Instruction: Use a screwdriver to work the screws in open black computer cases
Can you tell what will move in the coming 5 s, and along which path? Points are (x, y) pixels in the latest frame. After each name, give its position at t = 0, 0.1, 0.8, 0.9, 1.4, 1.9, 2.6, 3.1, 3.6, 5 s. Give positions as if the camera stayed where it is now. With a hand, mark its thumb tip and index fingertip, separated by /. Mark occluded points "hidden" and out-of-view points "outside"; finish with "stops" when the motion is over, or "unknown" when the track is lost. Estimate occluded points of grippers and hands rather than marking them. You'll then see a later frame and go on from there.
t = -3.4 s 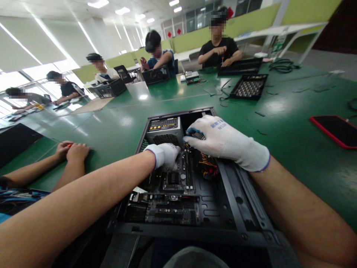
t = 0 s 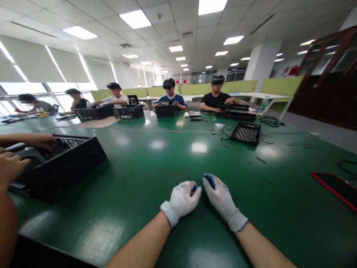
black computer case with purple port: (166, 110) (166, 110) (166, 110) (166, 110) (166, 110) (166, 110) (166, 110) (156, 138) (163, 169) (184, 212)
dark blue CPU cooler fan: hidden hidden hidden hidden hidden hidden hidden hidden (159, 165) (163, 191)
left hand: (200, 187)/(196, 193) (200, 188)/(196, 194) (200, 190)/(196, 195) (200, 191)/(196, 195) (200, 190)/(197, 194) (200, 191)/(196, 195) (162, 149)/(162, 142) (162, 139)/(159, 138) (168, 192)/(166, 185) outside
right hand: (204, 180)/(202, 176) (204, 179)/(203, 176) (204, 180)/(202, 176) (204, 180)/(202, 176) (204, 180)/(202, 176) (204, 179)/(203, 176) (203, 178)/(203, 176) (203, 178)/(202, 176) (211, 173)/(209, 171) (169, 206)/(168, 205)

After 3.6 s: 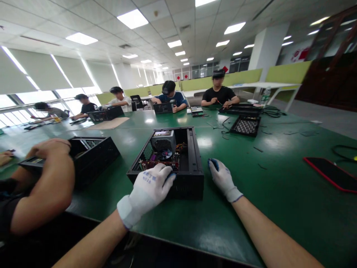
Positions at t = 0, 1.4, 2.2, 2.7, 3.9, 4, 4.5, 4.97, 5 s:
black computer case with purple port: (169, 162) (178, 194) (178, 196) (180, 193) (184, 199) stops
dark blue CPU cooler fan: (166, 156) (172, 177) (195, 161) stops
left hand: (174, 175)/(172, 171) (199, 248)/(188, 249) (199, 251)/(189, 250) (196, 255)/(187, 248) (170, 188)/(174, 180) (170, 188)/(174, 182) (172, 187)/(174, 181) stops
right hand: (209, 161)/(209, 161) (176, 187)/(175, 187) (194, 164)/(194, 163) (188, 158)/(195, 155) (191, 160)/(194, 158) stops

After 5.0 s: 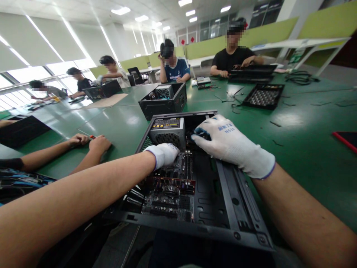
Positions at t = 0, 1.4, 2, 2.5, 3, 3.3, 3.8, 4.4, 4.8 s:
black computer case with purple port: (185, 176) (185, 172) (176, 165) (111, 154) (78, 140) stops
black computer case with green motherboard: (163, 100) (163, 100) (163, 100) (163, 100) (161, 104) (163, 104) (164, 110) (179, 152) (186, 168)
left hand: (174, 164)/(176, 159) (180, 165)/(180, 151) (160, 185)/(159, 190) (158, 187)/(161, 182) (151, 180)/(152, 184) (150, 180)/(152, 183) (149, 179)/(151, 180) (146, 185)/(148, 187) (167, 198)/(162, 200)
right hand: (193, 136)/(197, 133) (205, 133)/(213, 115) (200, 142)/(193, 129) (121, 138)/(129, 131) (154, 116)/(161, 103) (165, 109)/(168, 101) (165, 113)/(172, 109) (198, 182)/(211, 186) (224, 223)/(239, 228)

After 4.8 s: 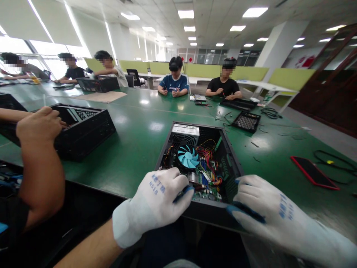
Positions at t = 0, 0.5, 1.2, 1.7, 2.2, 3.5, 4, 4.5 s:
black computer case with green motherboard: (196, 170) (202, 172) (200, 169) (201, 169) (204, 170) (199, 176) stops
turquoise CPU cooler fan: (188, 157) (187, 157) (202, 157) (205, 147) (210, 148) stops
left hand: (191, 190)/(184, 192) (189, 185)/(181, 189) (190, 186)/(184, 188) (190, 184)/(183, 188) (189, 184)/(182, 187) (188, 166)/(191, 159) (189, 165)/(191, 161) (189, 166)/(190, 161)
right hand: (232, 209)/(242, 213) (184, 171)/(194, 164) (203, 160)/(209, 162) (205, 148)/(208, 146) (207, 152)/(213, 148) (204, 152)/(208, 147) stops

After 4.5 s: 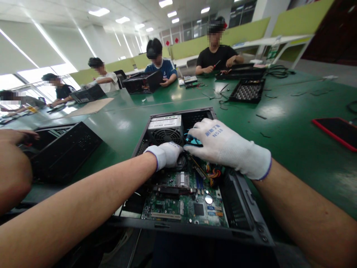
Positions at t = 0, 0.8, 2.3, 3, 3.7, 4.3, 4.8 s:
black computer case with green motherboard: (185, 179) (185, 179) (185, 179) (185, 179) (181, 179) (81, 179) (18, 162)
turquoise CPU cooler fan: (194, 141) (193, 140) (193, 140) (194, 140) outside stops
left hand: (179, 163)/(181, 157) (179, 164)/(180, 157) (179, 167)/(183, 156) (178, 169)/(182, 155) (186, 153)/(181, 143) (131, 212)/(145, 204) (143, 185)/(148, 186)
right hand: (185, 148)/(193, 139) (185, 148)/(193, 139) (185, 149)/(192, 139) (186, 148)/(192, 139) (221, 144)/(219, 126) unknown

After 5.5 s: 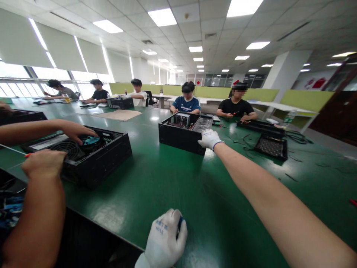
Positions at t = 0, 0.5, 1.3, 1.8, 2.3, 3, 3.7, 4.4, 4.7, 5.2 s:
large black computer case with blue motherboard: (186, 132) (192, 141) (226, 191) (243, 217) (242, 222) (245, 226) (242, 224) (250, 229) stops
black CPU cooler fan: hidden hidden hidden (240, 206) (240, 206) (213, 189) (228, 169) (223, 164) stops
left hand: (181, 220)/(183, 220) (181, 219)/(182, 220) (205, 204)/(195, 189) outside/(217, 262) outside outside outside outside (230, 193)/(222, 185) (210, 199)/(208, 190)
right hand: (197, 140)/(201, 134) (198, 151)/(202, 148) (297, 259)/(299, 247) outside outside/(329, 245) (215, 200)/(214, 182) (221, 172)/(225, 164) (260, 174)/(255, 169) (269, 174)/(260, 170) (267, 181)/(257, 174)

